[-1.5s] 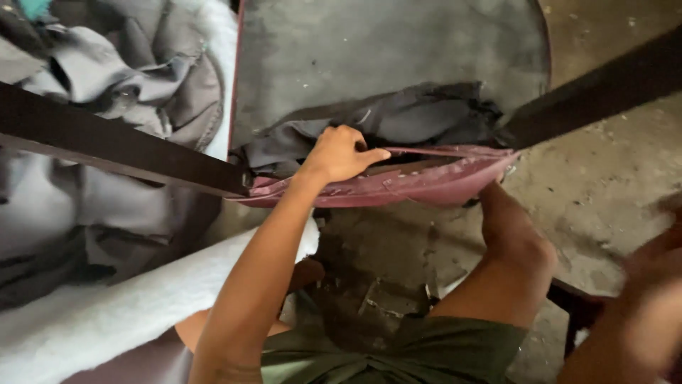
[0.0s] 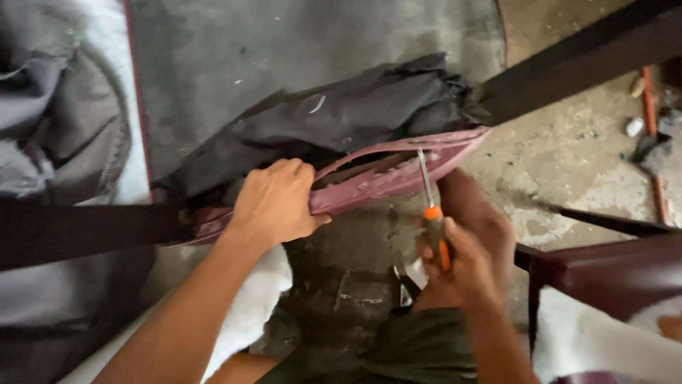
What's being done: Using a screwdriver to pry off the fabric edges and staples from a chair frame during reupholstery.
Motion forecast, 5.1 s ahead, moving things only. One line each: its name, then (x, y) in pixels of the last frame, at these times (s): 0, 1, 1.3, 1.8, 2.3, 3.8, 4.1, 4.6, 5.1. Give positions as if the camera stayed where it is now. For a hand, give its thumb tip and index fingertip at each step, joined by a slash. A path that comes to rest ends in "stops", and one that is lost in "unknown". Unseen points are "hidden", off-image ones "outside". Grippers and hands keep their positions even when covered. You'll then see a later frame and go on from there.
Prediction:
screwdriver with orange and grey handle: (433, 213) (436, 221) (427, 217) (420, 218) (418, 226) (435, 212) (431, 217) (426, 221) (421, 221)
left hand: (324, 221)/(303, 186) (340, 218)/(300, 187) (340, 215)/(302, 184) (340, 213)/(301, 199) (339, 215)/(301, 192) (336, 215)/(300, 194) (322, 215)/(303, 189) stops
right hand: (449, 219)/(422, 222) (454, 239)/(447, 214) (447, 236)/(435, 224) (450, 257)/(423, 220) (424, 250)/(424, 218) (454, 237)/(440, 199) (436, 233)/(437, 214) (437, 232)/(435, 217) (427, 231)/(419, 208)

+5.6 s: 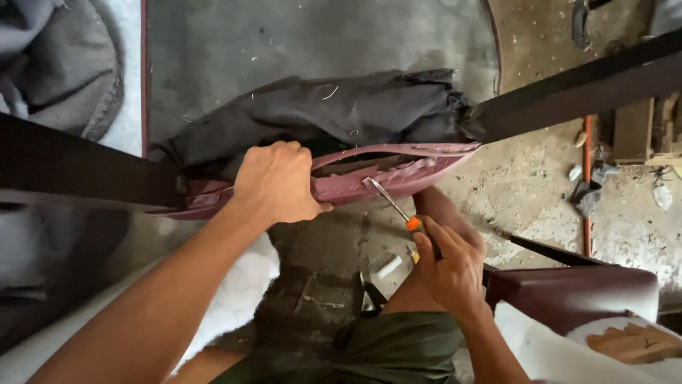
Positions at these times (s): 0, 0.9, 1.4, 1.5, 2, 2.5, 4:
screwdriver with orange and grey handle: (413, 224) (405, 219) (437, 212) (437, 211) (425, 209) (430, 218) (431, 216)
right hand: (415, 236)/(418, 219) (415, 235)/(397, 241) (440, 226)/(445, 208) (445, 229)/(447, 209) (438, 220)/(442, 215) (431, 239)/(460, 221) (438, 225)/(449, 222)

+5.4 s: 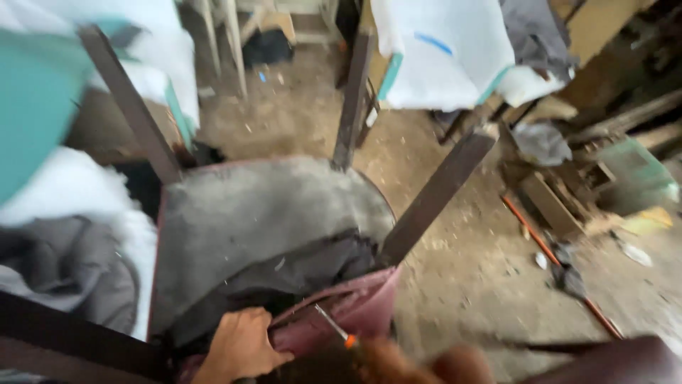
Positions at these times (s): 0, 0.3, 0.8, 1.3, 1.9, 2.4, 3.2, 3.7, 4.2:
screwdriver with orange and grey handle: (351, 341) (394, 338) (425, 345) (400, 305) (401, 334) (360, 345) (358, 355) (355, 354) (363, 334)
left hand: (293, 358)/(267, 333) (289, 349)/(263, 331) (289, 355)/(260, 332) (287, 353)/(260, 331) (307, 356)/(282, 324) (303, 347)/(275, 321) stops
right hand: (359, 368)/(356, 354) (403, 330)/(418, 346) (432, 356)/(430, 351) (405, 316)/(413, 317) (407, 350)/(412, 343) (368, 355)/(366, 339) (365, 362)/(364, 351) (361, 358)/(357, 366) (363, 345)/(372, 334)

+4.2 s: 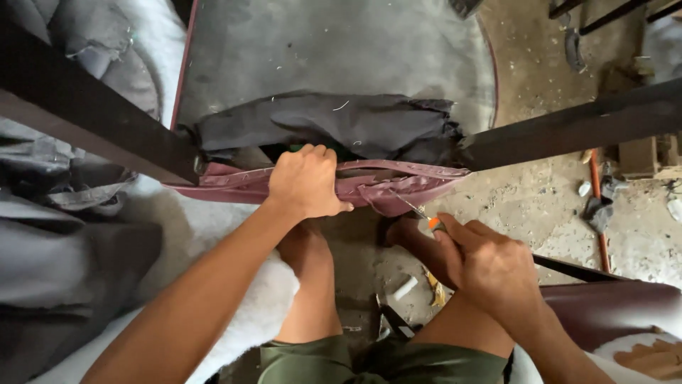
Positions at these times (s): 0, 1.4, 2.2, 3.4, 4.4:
screwdriver with orange and grey handle: (435, 223) (455, 216) (417, 225) (433, 228) (428, 229)
left hand: (350, 210)/(326, 173) (343, 203)/(319, 167) (342, 203)/(316, 165) (390, 172)/(378, 186) (357, 178)/(352, 181)
right hand: (434, 236)/(443, 226) (460, 232)/(457, 213) (424, 225)/(413, 225) (436, 241)/(442, 226) (432, 235)/(432, 220)

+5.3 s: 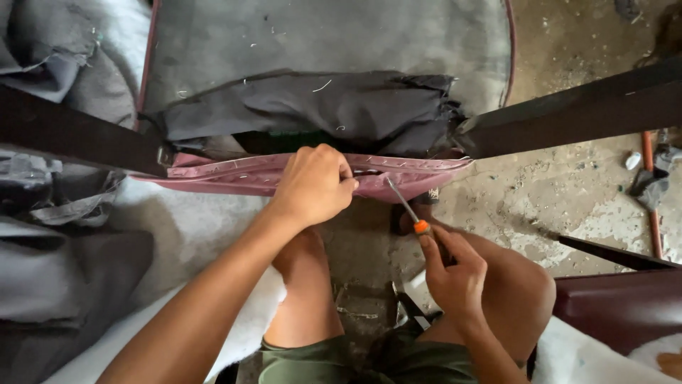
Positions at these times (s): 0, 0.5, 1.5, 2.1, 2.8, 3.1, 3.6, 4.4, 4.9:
screwdriver with orange and grey handle: (421, 227) (416, 219) (393, 230) (406, 223) (390, 222) (420, 223) (424, 219) (431, 220) (421, 220)
maroon vinyl upholstery edge strip: (365, 178) (363, 179) (362, 180) (362, 180) (364, 181) (363, 180) (368, 177) (367, 195) (372, 193)
left hand: (348, 182)/(348, 190) (341, 174)/(348, 180) (342, 180)/(340, 186) (345, 173)/(346, 178) (355, 186)/(346, 176) (356, 179)/(341, 184) (360, 178)/(346, 185) (341, 208)/(346, 217) (347, 212)/(346, 221)
right hand: (425, 239)/(431, 224) (418, 226)/(427, 216) (398, 237)/(393, 256) (404, 232)/(417, 216) (398, 221)/(390, 243) (421, 232)/(431, 216) (426, 229)/(434, 212) (442, 233)/(442, 214) (430, 235)/(431, 215)

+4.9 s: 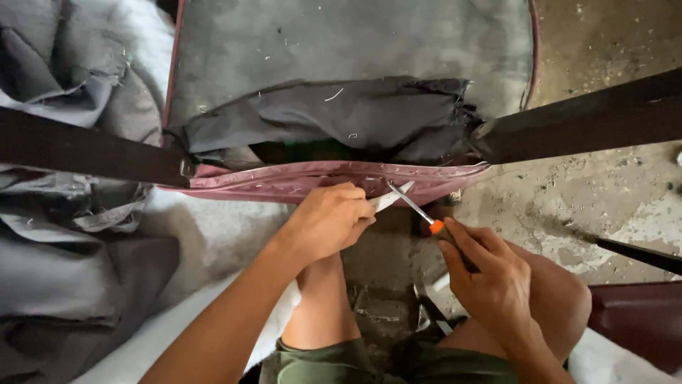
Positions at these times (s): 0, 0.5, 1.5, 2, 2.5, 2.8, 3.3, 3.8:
screwdriver with orange and grey handle: (437, 227) (432, 227) (425, 218) (423, 230) (401, 232) (503, 230) (479, 222) (446, 238)
maroon vinyl upholstery edge strip: (388, 198) (386, 199) (386, 195) (386, 195) (386, 195) (381, 192) (395, 185) (395, 185)
left hand: (362, 217)/(361, 227) (372, 213)/(371, 212) (348, 204)/(319, 175) (353, 204)/(324, 170) (346, 205)/(321, 168) (384, 216)/(376, 174) (403, 212)/(367, 169) (380, 206)/(351, 166)
right hand: (446, 242)/(447, 222) (448, 223)/(444, 248) (434, 228)/(428, 215) (428, 247)/(432, 226) (412, 232)/(395, 239) (509, 243)/(497, 241) (504, 245)/(489, 216) (453, 253)/(457, 230)

